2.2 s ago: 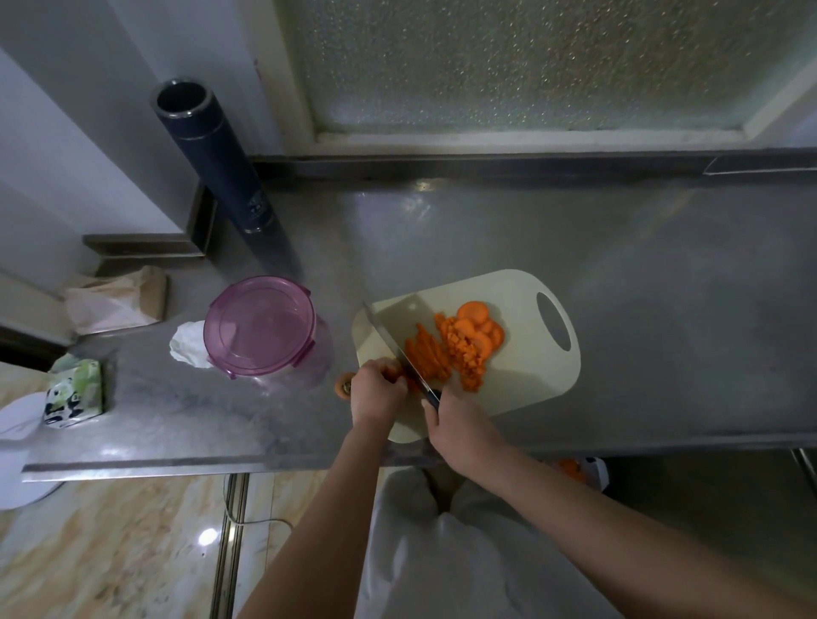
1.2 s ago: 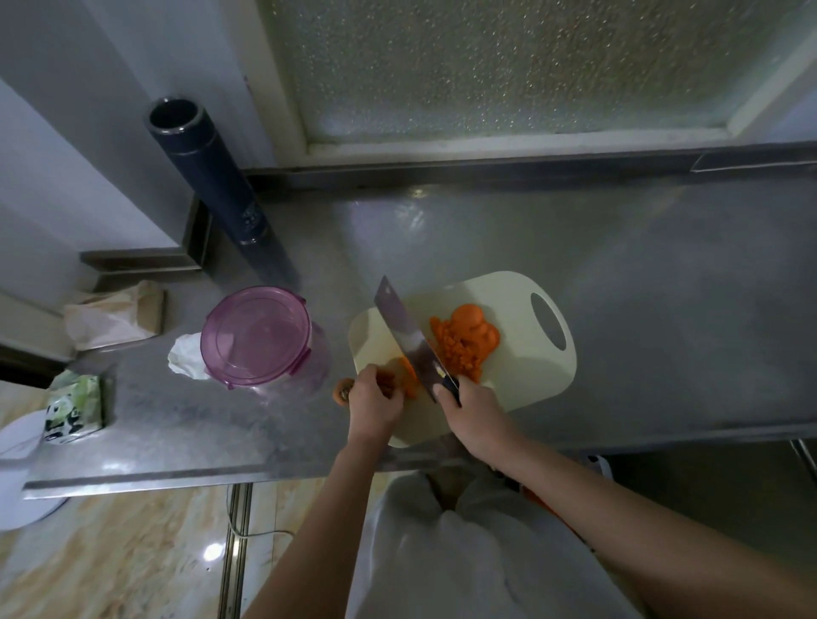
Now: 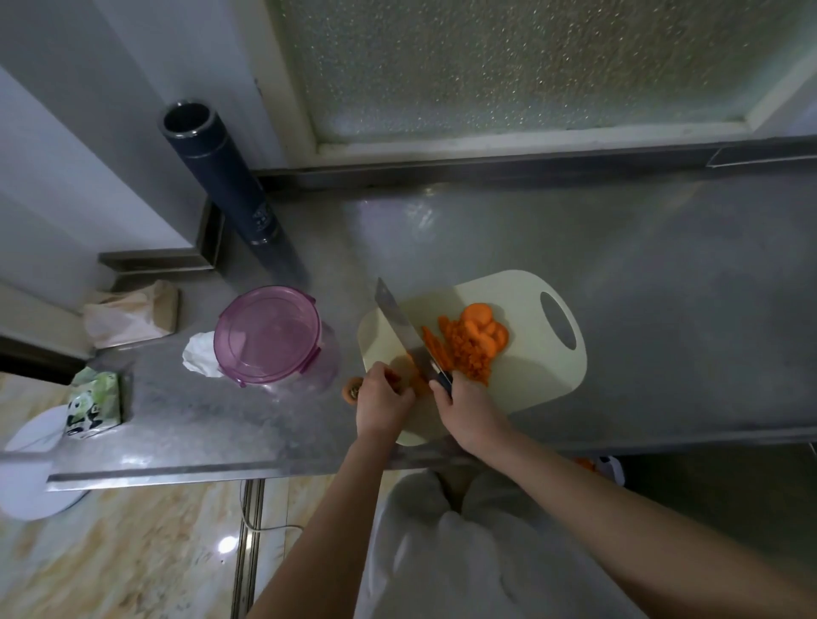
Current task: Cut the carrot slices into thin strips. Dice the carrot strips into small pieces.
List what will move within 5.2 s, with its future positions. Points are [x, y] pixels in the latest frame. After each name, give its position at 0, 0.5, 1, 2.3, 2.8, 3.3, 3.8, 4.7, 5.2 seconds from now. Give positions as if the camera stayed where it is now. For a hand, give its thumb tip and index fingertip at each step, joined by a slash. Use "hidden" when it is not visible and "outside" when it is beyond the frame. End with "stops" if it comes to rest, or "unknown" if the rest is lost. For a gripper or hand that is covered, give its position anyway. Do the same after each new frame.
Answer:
kitchen knife with black handle: [411, 336] [459, 362] [491, 384] [516, 368] [494, 319] [489, 320] [486, 324] [475, 333] [471, 329]
bunch of carrot strips: [435, 350] [445, 358] [480, 352] [516, 334] [461, 367] [452, 366] [454, 365] stops
left hand: [408, 388]/[397, 380] [371, 356]/[377, 353] [469, 374]/[462, 342] [452, 330]/[483, 305] [442, 393]/[448, 335] [422, 400]/[448, 360] [433, 379]/[431, 363] [446, 357]/[445, 336] [456, 358]/[451, 340]
right hand: [431, 378]/[440, 389] [478, 380]/[493, 393] [499, 401]/[511, 377] [536, 378]/[543, 368] [524, 348]/[534, 378] [517, 352]/[532, 383] [517, 353]/[523, 380] [503, 362]/[518, 394] [499, 360]/[515, 390]

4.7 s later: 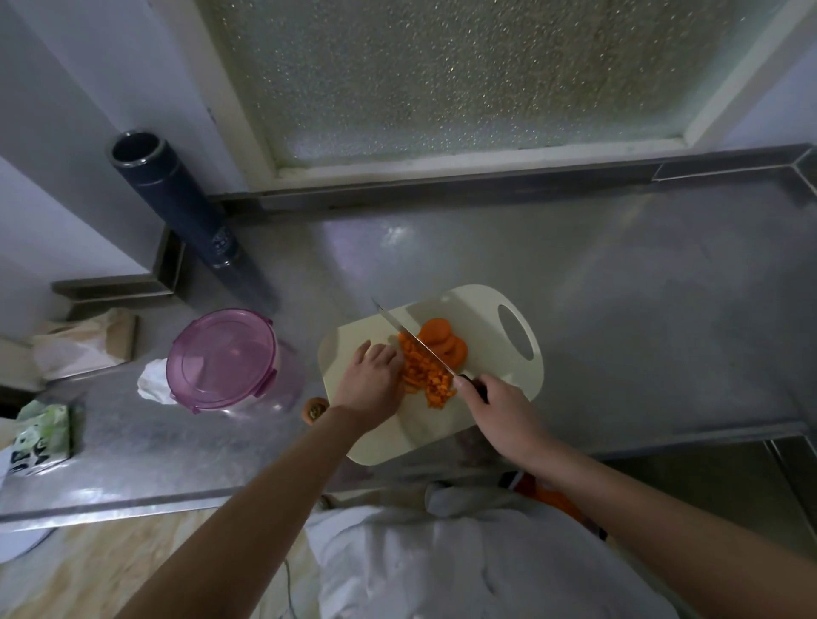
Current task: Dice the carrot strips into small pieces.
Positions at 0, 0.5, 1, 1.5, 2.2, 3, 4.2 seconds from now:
kitchen knife with black handle: [428, 348] [424, 345] [419, 345] [414, 348] [413, 347] [402, 352] [399, 357]
bunch of carrot strips: [403, 380] [405, 380] [384, 389] [396, 388] [400, 382] stops
left hand: [404, 374]/[405, 352] [414, 374]/[411, 356] [380, 408]/[380, 362] [408, 386]/[400, 356] [405, 388]/[396, 373] [399, 395]/[396, 399] [396, 400]/[397, 397]
right hand: [455, 376]/[471, 407] [451, 374]/[468, 404] [444, 373]/[457, 402] [442, 376]/[458, 403] [443, 377]/[448, 405] [426, 383]/[440, 404] [423, 384]/[440, 400]

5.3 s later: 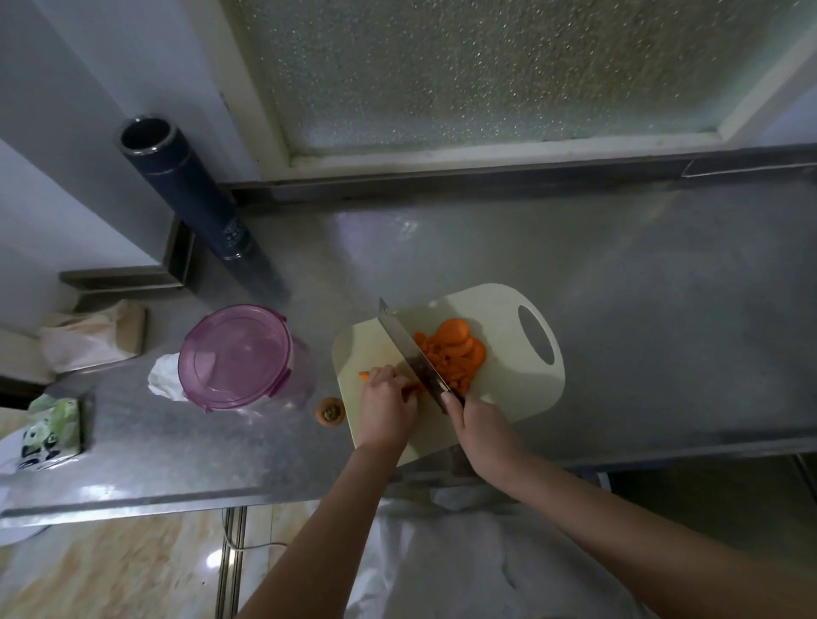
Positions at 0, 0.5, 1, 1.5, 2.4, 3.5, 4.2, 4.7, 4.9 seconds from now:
kitchen knife with black handle: [415, 356] [410, 353] [430, 372] [431, 382] [432, 361] [428, 363] [433, 374] [427, 380] [422, 387]
bunch of carrot strips: [410, 387] [412, 386] [425, 408] stops
left hand: [406, 395]/[409, 389] [411, 406]/[413, 402] [432, 419]/[431, 416] [424, 435]/[421, 411] [436, 424]/[420, 412] [432, 431]/[417, 404] [419, 436]/[415, 411] [422, 429]/[420, 419] [422, 430]/[420, 423]
right hand: [443, 389]/[454, 411] [434, 385]/[448, 398] [458, 409]/[470, 423] [464, 419]/[475, 436] [464, 398]/[467, 417] [456, 396]/[462, 415] [466, 411]/[466, 428] [458, 414]/[468, 433] [448, 421]/[461, 433]

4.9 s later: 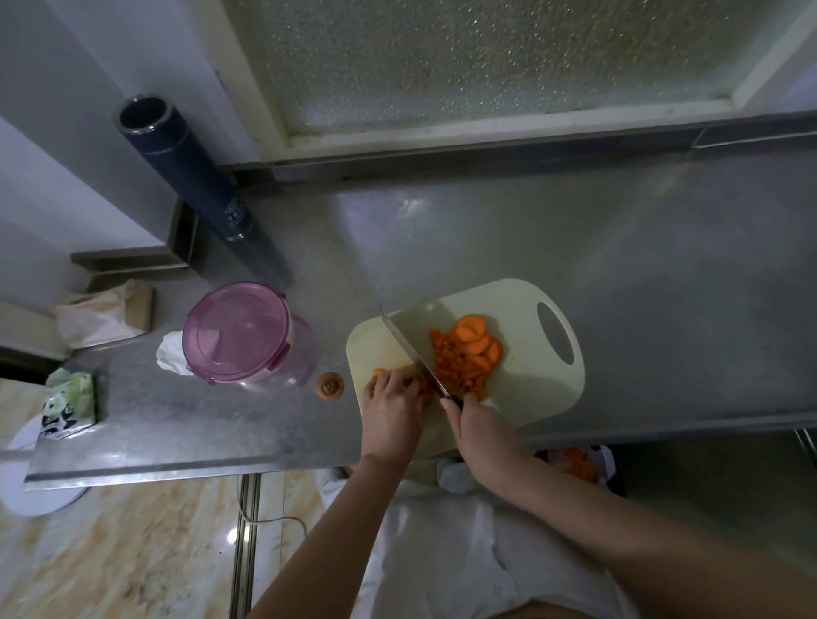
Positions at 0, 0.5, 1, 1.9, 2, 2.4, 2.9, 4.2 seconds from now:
kitchen knife with black handle: [417, 361] [423, 338] [428, 348] [423, 355] [422, 353] [417, 357] [416, 336] [414, 361]
right hand: [442, 394]/[456, 406] [450, 370]/[457, 389] [459, 383]/[462, 404] [453, 388]/[460, 410] [452, 387]/[458, 407] [441, 390]/[452, 406] [443, 368]/[450, 388] [443, 395]/[455, 413]

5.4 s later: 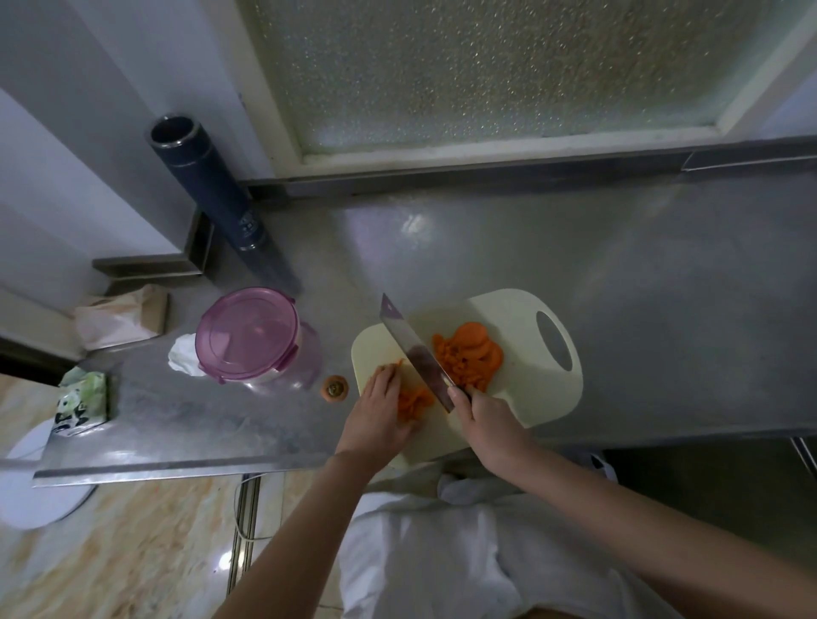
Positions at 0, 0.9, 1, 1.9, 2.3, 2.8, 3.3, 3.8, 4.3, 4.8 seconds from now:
kitchen knife with black handle: [419, 354] [428, 353] [427, 354] [412, 366] [426, 344] [421, 364] [413, 367] [420, 351] [413, 365] [411, 374]
left hand: [418, 412]/[398, 361] [421, 408]/[409, 371] [418, 406]/[410, 384] [417, 400]/[421, 400] [419, 406]/[415, 382] [423, 403]/[408, 373] [410, 409]/[410, 409] [413, 398]/[412, 385] [413, 430]/[402, 392] [410, 429]/[406, 394]
right hand: [451, 384]/[459, 415] [458, 382]/[464, 412] [458, 383]/[465, 415] [430, 391]/[446, 400] [453, 376]/[460, 399] [453, 391]/[460, 420] [435, 400]/[449, 413] [451, 378]/[459, 399] [447, 389]/[456, 411] [438, 402]/[448, 416]

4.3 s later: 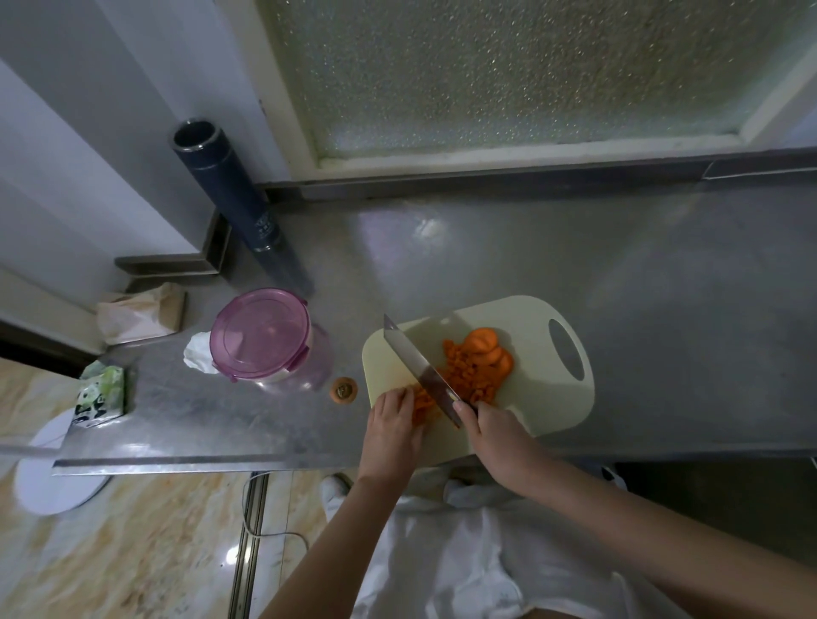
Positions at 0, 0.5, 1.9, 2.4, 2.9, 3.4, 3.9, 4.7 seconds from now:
kitchen knife with black handle: [423, 370] [420, 379] [428, 365] [421, 371] [440, 353] [443, 353] [441, 349] [439, 358]
bunch of carrot strips: [423, 403] [423, 404] [422, 396] [424, 395] [421, 397] [420, 394] [435, 386] [440, 391]
left hand: [421, 435]/[411, 396] [418, 433]/[414, 399] [423, 417]/[410, 385] [426, 420]/[414, 389] [428, 410]/[411, 384] [405, 399]/[407, 373] [445, 396]/[422, 361] [431, 385]/[431, 376]
right hand: [456, 395]/[464, 418] [446, 408]/[456, 422] [459, 392]/[466, 411] [443, 402]/[455, 422] [470, 381]/[472, 401] [474, 383]/[474, 406] [471, 377]/[475, 402] [470, 386]/[479, 408]

